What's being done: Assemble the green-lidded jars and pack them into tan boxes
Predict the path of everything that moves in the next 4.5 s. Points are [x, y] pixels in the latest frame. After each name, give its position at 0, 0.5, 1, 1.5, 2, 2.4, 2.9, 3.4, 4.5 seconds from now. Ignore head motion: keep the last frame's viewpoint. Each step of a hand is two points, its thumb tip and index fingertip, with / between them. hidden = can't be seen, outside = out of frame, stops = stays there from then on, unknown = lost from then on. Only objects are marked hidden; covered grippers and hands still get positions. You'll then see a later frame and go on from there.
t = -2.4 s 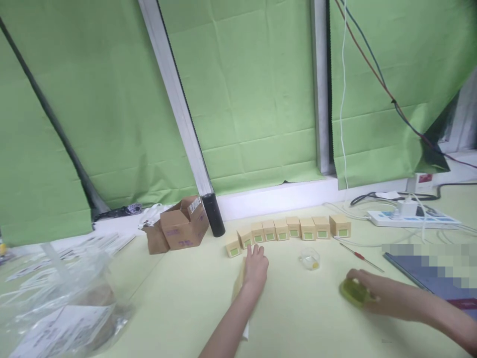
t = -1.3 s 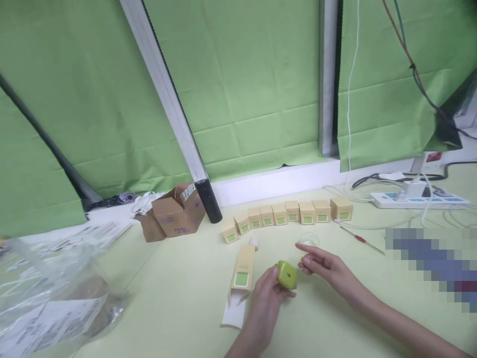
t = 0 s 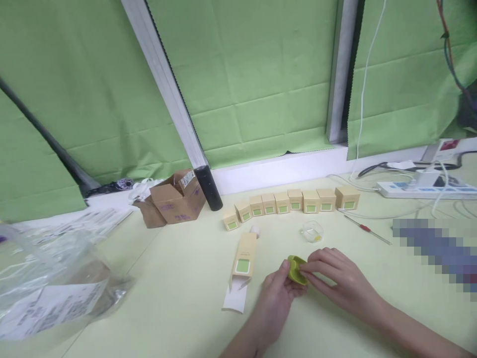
green jar lid: [297, 271] [301, 276] [304, 274] [307, 277] [291, 262] [280, 264] [284, 266] [288, 276] [292, 287]
clear jar base: [311, 232] [311, 232] [311, 232] [311, 232] [311, 232] [301, 264] hidden hidden [296, 260]
small white round insert: [255, 232] [255, 232] [255, 232] [255, 232] [255, 232] [255, 232] [259, 231] [300, 262] [298, 284]
small yellow lid loop: hidden hidden hidden [305, 280] [290, 264] [279, 260] [284, 264] hidden hidden
left hand: [285, 262]/[301, 271] [301, 273]/[304, 280] [303, 276]/[294, 281] [299, 274]/[289, 275] [280, 259]/[289, 254] [269, 255]/[280, 252] [272, 261]/[279, 258] [281, 269]/[290, 262] [289, 269]/[309, 267]
right hand: [308, 273]/[300, 274] [307, 276]/[307, 287] [307, 269]/[305, 275] [307, 289]/[302, 259] [313, 240]/[310, 218] [304, 260]/[296, 250] [257, 234]/[256, 228] [298, 272]/[292, 250] [296, 290]/[272, 272]

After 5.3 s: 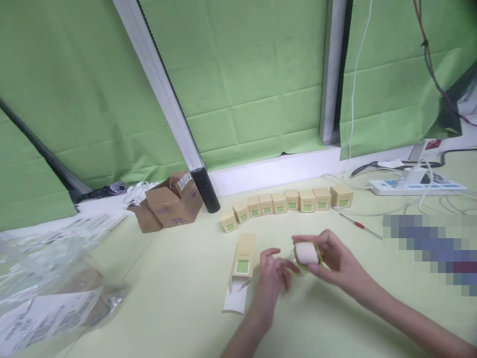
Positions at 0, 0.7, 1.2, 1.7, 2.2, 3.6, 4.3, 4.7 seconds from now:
green jar lid: [307, 256] [309, 271] [309, 277] [307, 258] [307, 258] [307, 258] [318, 233] [306, 267]
clear jar base: [295, 261] [302, 282] [303, 285] [303, 271] hidden hidden [306, 235] [298, 280]
small yellow lid loop: hidden [311, 263] [309, 269] [307, 256] [307, 256] hidden [329, 232] [309, 259]
tan box with green label: [244, 260] [244, 260] [244, 260] [245, 255] [276, 257] [288, 253] [305, 287] [307, 292]
left hand: [274, 255]/[283, 254] [307, 295]/[303, 270] [316, 304]/[303, 268] [250, 255]/[242, 240] [280, 258]/[265, 238] [298, 287]/[294, 260] [311, 308]/[297, 269] [313, 309]/[286, 267]
right hand: [309, 263]/[309, 249] [314, 286]/[294, 264] [313, 294]/[300, 277] [309, 275]/[296, 234] [311, 332]/[281, 284] [315, 276]/[311, 268] [316, 237]/[310, 225] [307, 286]/[293, 258]

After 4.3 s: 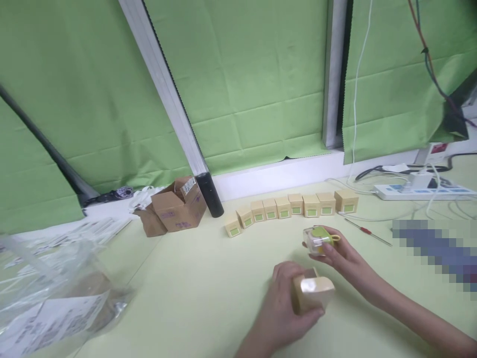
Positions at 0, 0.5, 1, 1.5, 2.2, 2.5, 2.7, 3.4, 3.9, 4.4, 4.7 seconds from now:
green jar lid: [323, 239] [312, 273] [311, 279] hidden hidden hidden hidden hidden hidden hidden hidden
clear jar base: [312, 241] [305, 286] hidden hidden hidden hidden hidden hidden hidden hidden hidden
small yellow lid loop: [335, 238] [316, 265] hidden hidden hidden hidden hidden hidden hidden hidden hidden
tan box with green label: [312, 294] [314, 299] [314, 289] [311, 286] [310, 289] [310, 288] [310, 288] [226, 262] [217, 232] stops
left hand: [318, 316]/[303, 275] [320, 317]/[292, 273] [311, 306]/[306, 276] [310, 304]/[291, 262] [314, 308]/[293, 263] [315, 309]/[293, 262] [315, 309]/[293, 263] [229, 263]/[224, 247] [237, 236]/[220, 210] [311, 213]/[296, 191] [317, 208]/[301, 198]
right hand: [322, 243]/[315, 230] [314, 293]/[298, 263] [316, 278]/[298, 261] [318, 263]/[303, 262] [305, 266]/[294, 269] [305, 265]/[295, 271] [304, 265]/[295, 271] [303, 264]/[295, 263] [324, 212]/[316, 195] [317, 208]/[311, 195] [316, 204]/[316, 195]

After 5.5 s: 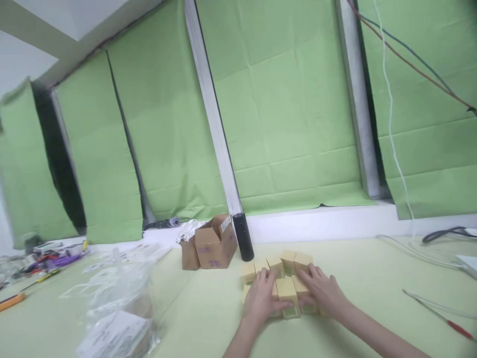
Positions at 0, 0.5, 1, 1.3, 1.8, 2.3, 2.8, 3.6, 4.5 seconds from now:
tan box with green label: [249, 272] hidden hidden hidden [283, 268] hidden hidden [285, 260] [285, 260]
tan box with green label: [262, 266] [262, 266] [284, 270] [302, 274] hidden hidden hidden [299, 260] [299, 260]
tan box with green label: [275, 266] [275, 266] [280, 268] [317, 274] [317, 271] [317, 268] [315, 260] stops
tan box with green label: [288, 262] [288, 262] [293, 266] [335, 271] [335, 270] [334, 269] [334, 268] [333, 264] [333, 264]
tan box with green label: [303, 263] [306, 264] [310, 265] [354, 273] hidden hidden hidden [353, 268] [353, 268]
tan box with green label: [249, 295] [255, 293] [270, 297] [295, 307] [292, 299] [294, 300] [292, 286] [289, 278] [289, 278]
tan box with green label: [271, 300] [271, 288] [287, 293] [316, 304] [309, 295] [311, 292] [308, 282] [306, 278] [306, 278]
tan box with green label: [288, 297] [288, 288] [305, 292] [337, 305] [328, 293] [331, 295] [325, 280] stops
tan box with green label: [306, 297] [306, 289] [326, 295] [362, 307] [348, 294] [350, 298] [345, 285] stops
tan box with green label: [326, 301] [339, 294] [339, 294] [339, 294] [389, 304] [391, 309] [380, 293] [352, 356] [359, 356]
left hand: [294, 307]/[279, 277] [272, 300]/[258, 253] [294, 302]/[277, 264] [322, 312]/[297, 264] [329, 303]/[315, 267] [318, 298]/[301, 258] [309, 272]/[296, 246] outside/[335, 315] outside/[362, 346]
right hand: [307, 299]/[297, 277] [288, 268]/[284, 249] [308, 285]/[307, 273] [348, 289]/[335, 257] [345, 303]/[326, 267] [337, 299]/[322, 261] [334, 269]/[329, 251] outside/[351, 323] outside

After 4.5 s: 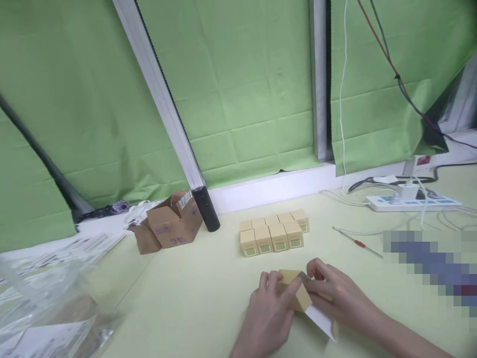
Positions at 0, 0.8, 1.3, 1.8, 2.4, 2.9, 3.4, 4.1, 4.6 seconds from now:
tan box with green label: [294, 235] [294, 235] [292, 234] [277, 258] [256, 270] [263, 278] [240, 265] [231, 262] [188, 292]
tan box with green label: [298, 292] [258, 264] [208, 264] [184, 284] stops
green-lidded jar: hidden hidden hidden hidden hidden [257, 266] [264, 246] [276, 264] [285, 276]
left hand: [284, 313]/[302, 280] [259, 263]/[266, 259] [216, 259]/[205, 258] [261, 274]/[242, 239] [260, 287]/[248, 250] [253, 282]/[254, 264] [244, 273]/[232, 258] [229, 251]/[239, 250] [187, 261]/[153, 266]
right hand: [312, 287]/[306, 295] [283, 276]/[266, 272] [287, 240]/[275, 227] [288, 270]/[278, 249] [268, 277]/[254, 255] [266, 270]/[261, 270] [273, 245]/[270, 249] [256, 271]/[241, 272] [276, 240]/[275, 228]

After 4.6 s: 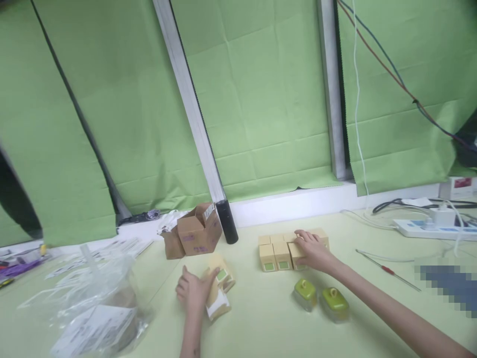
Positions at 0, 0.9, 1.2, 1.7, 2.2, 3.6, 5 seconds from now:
tan box with green label: [282, 256] [282, 256] [282, 256] [282, 256] [283, 254] [287, 289] [235, 255]
tan box with green label: [298, 256] [293, 293] [260, 269] [267, 271] [228, 253] [202, 290] [202, 290]
green-lidded jar: hidden [282, 282] [279, 263] [292, 306] stops
green-lidded jar: hidden hidden hidden hidden hidden [278, 278] [310, 299]
left hand: [213, 266]/[185, 267] [284, 295]/[286, 274] [256, 281]/[248, 263] [265, 265]/[267, 265] [231, 255]/[213, 252] [274, 292]/[275, 274] [238, 248]/[240, 249]
right hand: [296, 255]/[295, 243] [289, 283]/[282, 282] [289, 264]/[287, 269] [286, 278]/[266, 270] [272, 255]/[265, 244] [282, 271]/[284, 278] [252, 264]/[240, 266]

